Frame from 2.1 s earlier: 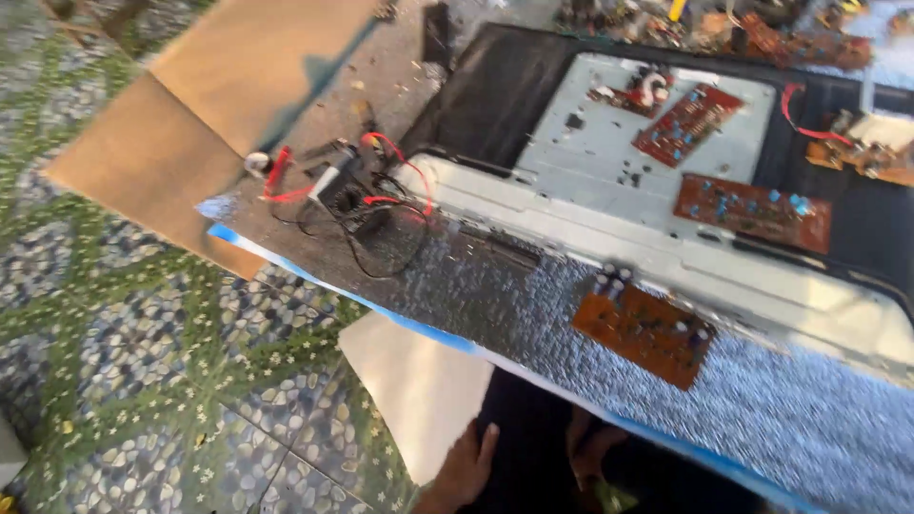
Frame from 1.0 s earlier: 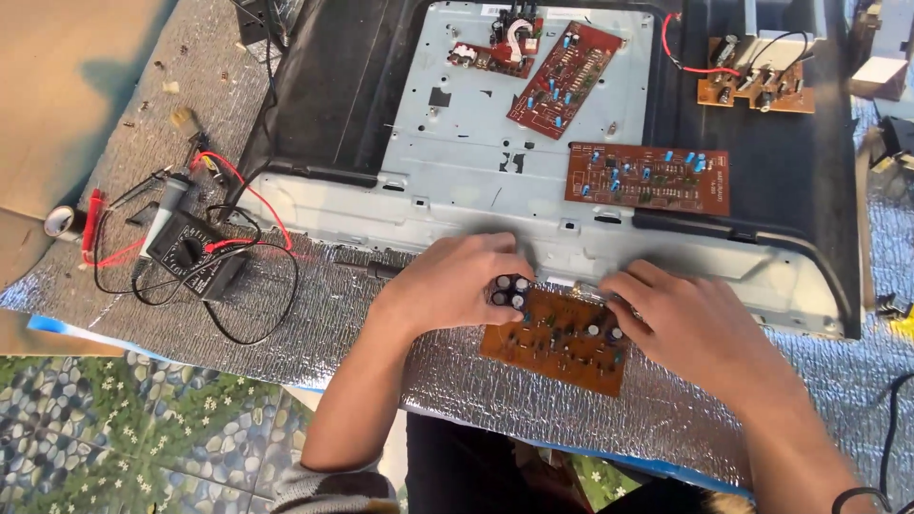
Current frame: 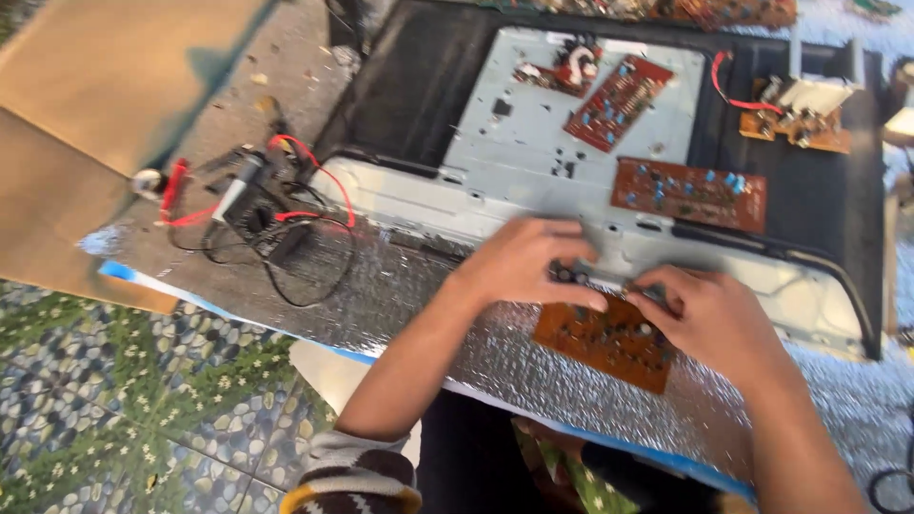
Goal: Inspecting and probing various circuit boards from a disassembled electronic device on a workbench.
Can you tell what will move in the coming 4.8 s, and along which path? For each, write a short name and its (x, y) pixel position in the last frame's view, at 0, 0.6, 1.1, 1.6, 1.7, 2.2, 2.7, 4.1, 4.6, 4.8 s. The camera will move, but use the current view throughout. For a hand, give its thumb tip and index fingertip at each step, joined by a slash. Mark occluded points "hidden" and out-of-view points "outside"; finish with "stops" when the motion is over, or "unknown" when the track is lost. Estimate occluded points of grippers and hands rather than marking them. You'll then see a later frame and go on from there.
orange circuit board with large capacitors: (607, 334) (607, 334) (607, 334) (607, 334) (607, 334) (607, 334) (615, 332) (676, 275) (733, 243) (742, 237)
left hand: (598, 309)/(600, 264) (250, 313)/(435, 146) (630, 470)/(677, 394) outside outside (567, 488)/(617, 464) (585, 302)/(594, 264) (609, 268)/(617, 222) (685, 465)/(670, 473) unknown
right hand: (635, 302)/(637, 292) (500, 453)/(453, 338) (525, 469)/(521, 415) (624, 270)/(615, 261) (678, 209)/(658, 201) (694, 298)/(686, 298) (642, 301)/(650, 290) (762, 292)/(722, 255) (795, 259)/(777, 251) (808, 258)/(788, 238)

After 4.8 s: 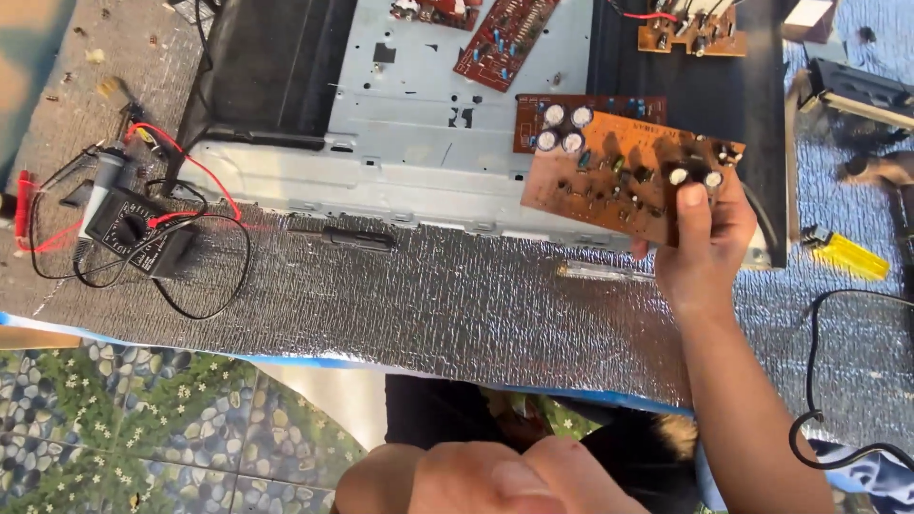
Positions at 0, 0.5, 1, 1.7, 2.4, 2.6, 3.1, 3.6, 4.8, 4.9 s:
orange circuit board with large capacitors: (630, 176) (633, 172) (620, 185) (615, 136) (589, 168) (595, 174) (624, 212) stops
right hand: (688, 191)/(674, 169) (692, 188)/(677, 160) (678, 198)/(666, 199) (672, 130)/(648, 149) (635, 187)/(631, 145) (647, 191)/(651, 136) (667, 224)/(679, 198) (689, 231)/(678, 204) (699, 233)/(674, 206) (699, 233)/(674, 206)

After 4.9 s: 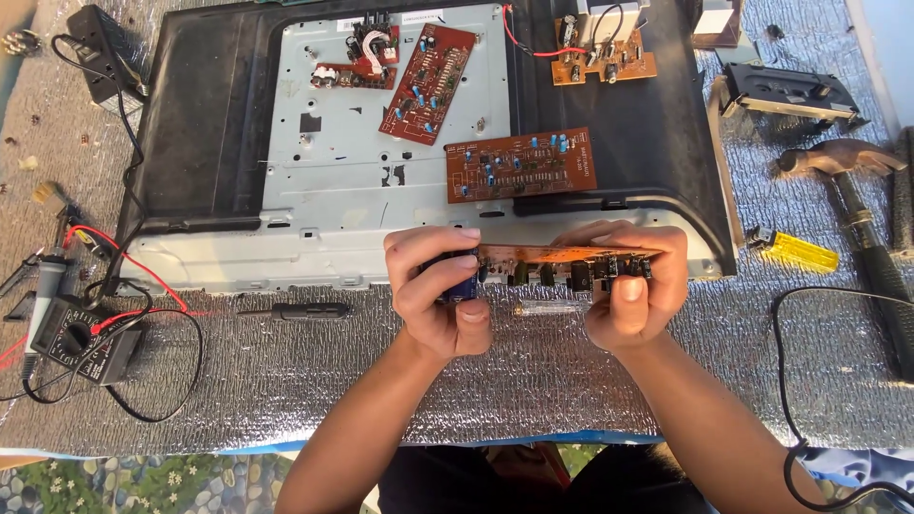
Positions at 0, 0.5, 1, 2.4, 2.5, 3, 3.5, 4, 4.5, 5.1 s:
orange circuit board with large capacitors: (554, 266) (533, 239) (516, 224) (512, 228) (513, 228) (510, 226) (513, 229) (512, 226) (515, 227) (541, 227)
left hand: (474, 310)/(469, 270) (458, 244)/(458, 206) (436, 208)/(444, 177) (437, 205)/(440, 173) (438, 208)/(441, 175) (432, 205)/(435, 173) (439, 221)/(441, 182) (437, 220)/(437, 179) (440, 226)/(439, 181) (499, 239)/(466, 181)
right hand: (630, 275)/(604, 247) (653, 242)/(594, 202) (628, 197)/(598, 197) (594, 209)/(578, 180) (598, 210)/(585, 182) (599, 214)/(595, 176) (613, 219)/(606, 189) (612, 230)/(624, 159) (581, 245)/(590, 167) (580, 241)/(616, 173)

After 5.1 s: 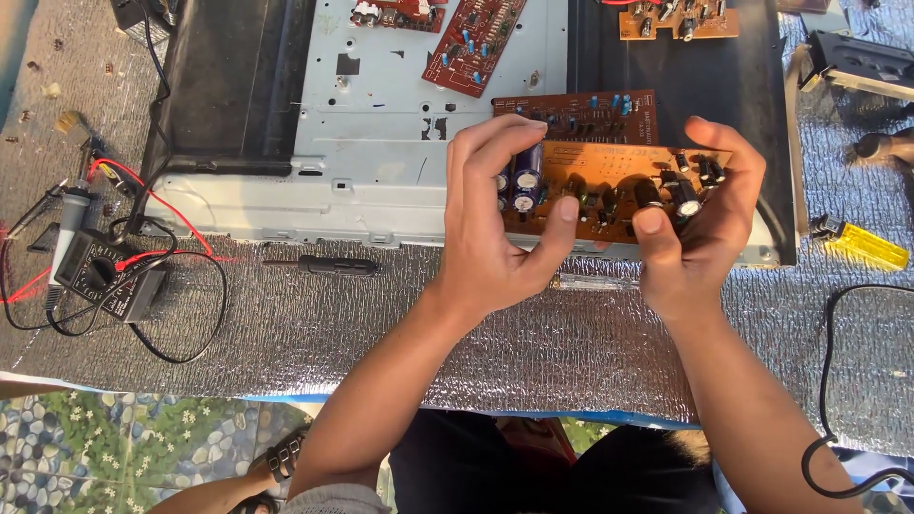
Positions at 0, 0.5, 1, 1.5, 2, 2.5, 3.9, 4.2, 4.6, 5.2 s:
orange circuit board with large capacitors: (611, 191) (620, 183) (611, 174) (570, 175) (562, 154) (569, 153) (606, 151) stops
left hand: (567, 199)/(538, 131) (587, 200)/(517, 100) (594, 203)/(530, 93) (543, 156)/(521, 120) (542, 174)/(491, 102) (524, 155)/(494, 108) (551, 165)/(509, 69) (547, 166)/(519, 83) (536, 163)/(521, 80) (535, 169)/(519, 88)
right hand: (651, 210)/(699, 137) (669, 200)/(718, 134) (682, 176)/(694, 117) (625, 212)/(651, 98) (601, 214)/(659, 98) (610, 197)/(647, 112) (609, 183)/(664, 162) stops

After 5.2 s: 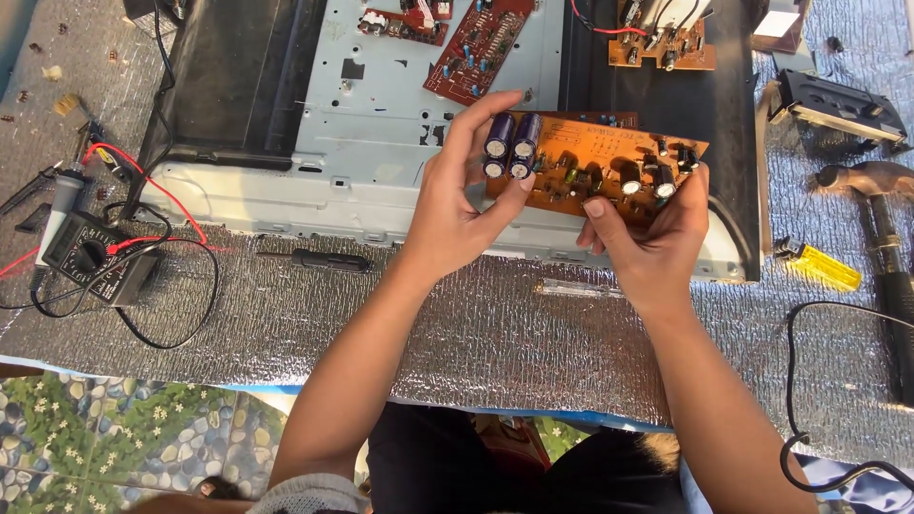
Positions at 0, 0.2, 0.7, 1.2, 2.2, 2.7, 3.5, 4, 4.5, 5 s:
left hand: (527, 176)/(516, 101) (519, 179)/(516, 97) (536, 179)/(512, 94) (536, 176)/(506, 97) (547, 192)/(505, 84) (555, 190)/(504, 85) (552, 200)/(507, 86) (535, 204)/(510, 81) (527, 220)/(515, 87) (538, 191)/(515, 85)
right hand: (591, 199)/(646, 182) (592, 199)/(647, 186) (590, 200)/(648, 189) (586, 205)/(645, 180) (591, 198)/(646, 182) (588, 201)/(651, 187) (595, 199)/(652, 184) (602, 189)/(647, 164) (585, 197)/(647, 137) (615, 189)/(664, 135)

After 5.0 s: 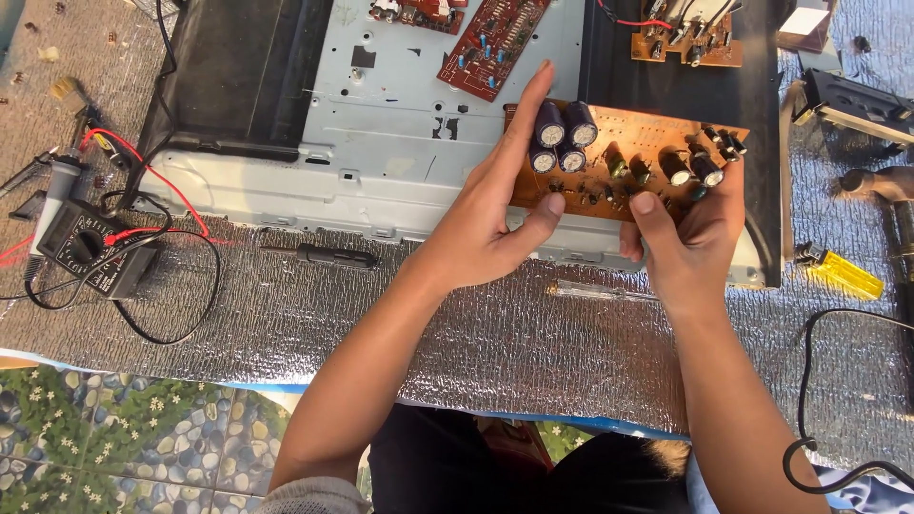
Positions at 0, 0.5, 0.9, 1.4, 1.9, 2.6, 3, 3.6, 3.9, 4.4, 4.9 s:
left hand: (563, 190)/(545, 76) (550, 200)/(548, 73) (554, 194)/(547, 73) (555, 173)/(531, 90) (556, 172)/(564, 169) (566, 154)/(576, 156) (565, 158)/(576, 155) (558, 156)/(574, 159) (559, 151)/(577, 151) (549, 148)/(558, 170) (541, 156)/(548, 177)
right hand: (641, 190)/(694, 134) (638, 194)/(697, 138) (637, 193)/(691, 148) (674, 167)/(684, 162) (672, 167)/(675, 154) (671, 180)/(674, 174) (668, 179)/(671, 172) (667, 177)/(671, 168) (666, 174)/(671, 166) (676, 168)/(677, 159) (657, 184)/(660, 177)

